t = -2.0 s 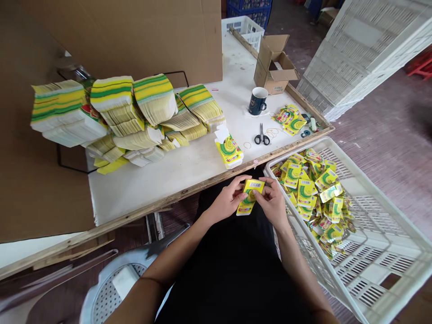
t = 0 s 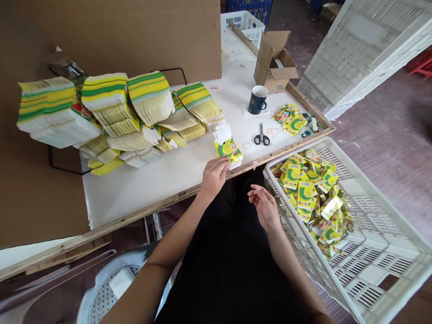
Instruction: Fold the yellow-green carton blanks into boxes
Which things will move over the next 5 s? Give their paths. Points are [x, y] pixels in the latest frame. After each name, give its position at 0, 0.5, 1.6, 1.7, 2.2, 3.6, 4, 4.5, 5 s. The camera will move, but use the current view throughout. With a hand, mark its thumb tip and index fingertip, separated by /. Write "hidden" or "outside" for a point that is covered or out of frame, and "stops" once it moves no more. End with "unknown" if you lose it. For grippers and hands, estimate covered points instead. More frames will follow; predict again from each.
yellow-green carton: [228, 149] [253, 179] [249, 189] [251, 189] [251, 204] [246, 201] [246, 200] [248, 202] hidden
left hand: [228, 165]/[232, 162] [250, 204]/[251, 189] [250, 193]/[236, 172] [251, 194]/[238, 171] [252, 208]/[248, 186] [248, 202]/[252, 183] [247, 203]/[249, 182] [250, 201]/[250, 181] [237, 168]/[237, 155]
right hand: [257, 187]/[252, 186] [260, 187]/[260, 184] [253, 193]/[257, 190] [253, 193]/[259, 184] [260, 192]/[255, 190] [252, 193]/[256, 184] [248, 196]/[252, 185] [255, 192]/[255, 181] [278, 187]/[273, 184]

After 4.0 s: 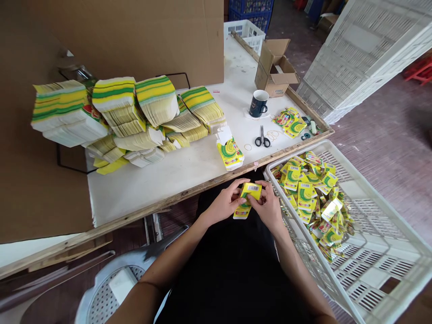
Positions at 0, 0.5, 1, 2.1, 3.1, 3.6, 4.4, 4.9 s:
yellow-green carton: [229, 150] [229, 150] [229, 150] [247, 196] [241, 205] [235, 197] [248, 192] [245, 191]
left hand: [248, 201]/[250, 182] [252, 200]/[251, 181] [238, 168]/[239, 155] [245, 190]/[254, 181] [245, 187]/[251, 195] [252, 190]/[245, 189] [250, 192]/[252, 191] [247, 191]/[244, 185]
right hand: [249, 195]/[253, 185] [256, 191]/[256, 180] [279, 186]/[273, 184] [252, 195]/[254, 191] [246, 199]/[242, 191] [244, 199]/[251, 186] [248, 196]/[245, 201] [244, 196]/[242, 199]

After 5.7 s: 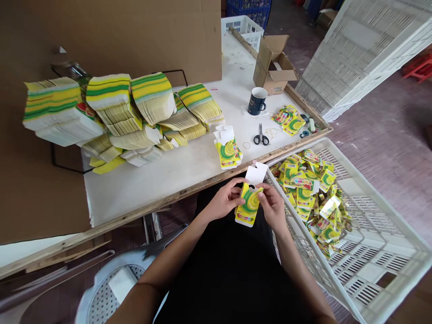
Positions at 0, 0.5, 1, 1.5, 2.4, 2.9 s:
yellow-green carton: [249, 202] [250, 203] [246, 201] [248, 203] [303, 169] hidden
left hand: [249, 202]/[248, 184] [252, 203]/[243, 174] [249, 200]/[251, 183] [251, 202]/[253, 183] [243, 172]/[240, 150] [230, 168]/[234, 161]
right hand: [259, 191]/[256, 188] [259, 189]/[265, 174] [248, 196]/[252, 185] [249, 194]/[254, 185] [306, 183]/[304, 182] [255, 185]/[250, 184]

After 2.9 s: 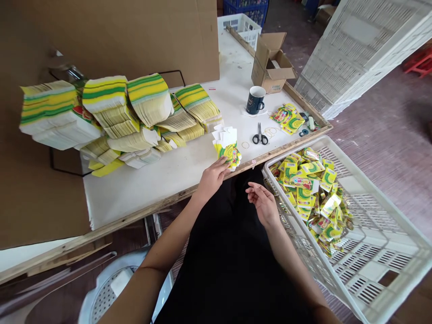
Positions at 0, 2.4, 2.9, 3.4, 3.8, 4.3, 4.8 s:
yellow-green carton: [228, 151] [252, 202] [249, 200] [249, 200] [251, 199] [290, 168] hidden
left hand: [228, 168]/[233, 161] [255, 205]/[250, 175] [250, 201]/[255, 182] [252, 200]/[254, 182] [254, 198]/[253, 179] [240, 173]/[235, 152] [231, 168]/[234, 163]
right hand: [254, 186]/[249, 184] [262, 188]/[261, 179] [252, 196]/[255, 184] [251, 193]/[255, 183] [258, 188]/[257, 178] [293, 176]/[304, 170] [276, 179]/[276, 178]

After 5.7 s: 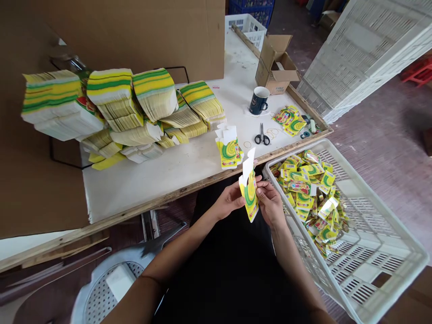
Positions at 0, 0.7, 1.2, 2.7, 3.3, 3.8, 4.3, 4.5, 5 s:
yellow-green carton: [249, 193] [251, 192] [250, 188] [249, 196] [251, 199] [252, 199] [293, 171] hidden hidden
left hand: [248, 202]/[259, 183] [255, 202]/[257, 184] [251, 185]/[249, 183] [250, 196]/[253, 178] [252, 197]/[254, 179] [254, 197]/[252, 177] [249, 191]/[247, 174] [245, 186]/[245, 173] [238, 172]/[235, 155]
right hand: [256, 190]/[256, 186] [252, 193]/[253, 187] [253, 190]/[255, 194] [252, 193]/[256, 180] [253, 190]/[254, 191] [259, 188]/[259, 179] [299, 174]/[304, 172] [293, 174]/[295, 174] [274, 175]/[276, 173]

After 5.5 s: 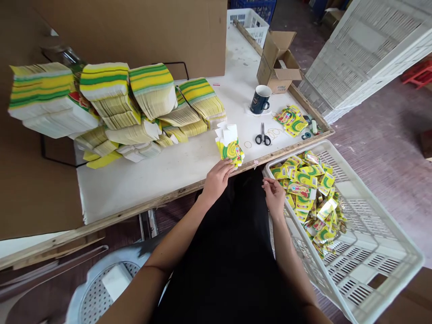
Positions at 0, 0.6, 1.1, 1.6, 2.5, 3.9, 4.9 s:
yellow-green carton: [230, 150] [253, 177] [245, 187] [247, 186] [252, 203] stops
left hand: [232, 168]/[236, 165] [243, 197]/[242, 182] [243, 191]/[256, 180] [249, 187]/[244, 176] [254, 207]/[247, 187] [249, 203]/[255, 183] [252, 203]/[256, 183]
right hand: [265, 181]/[264, 179] [259, 184]/[258, 179] [252, 190]/[251, 185] [249, 190]/[253, 191] [261, 186]/[257, 191] [250, 196]/[257, 181] [252, 195]/[254, 183]

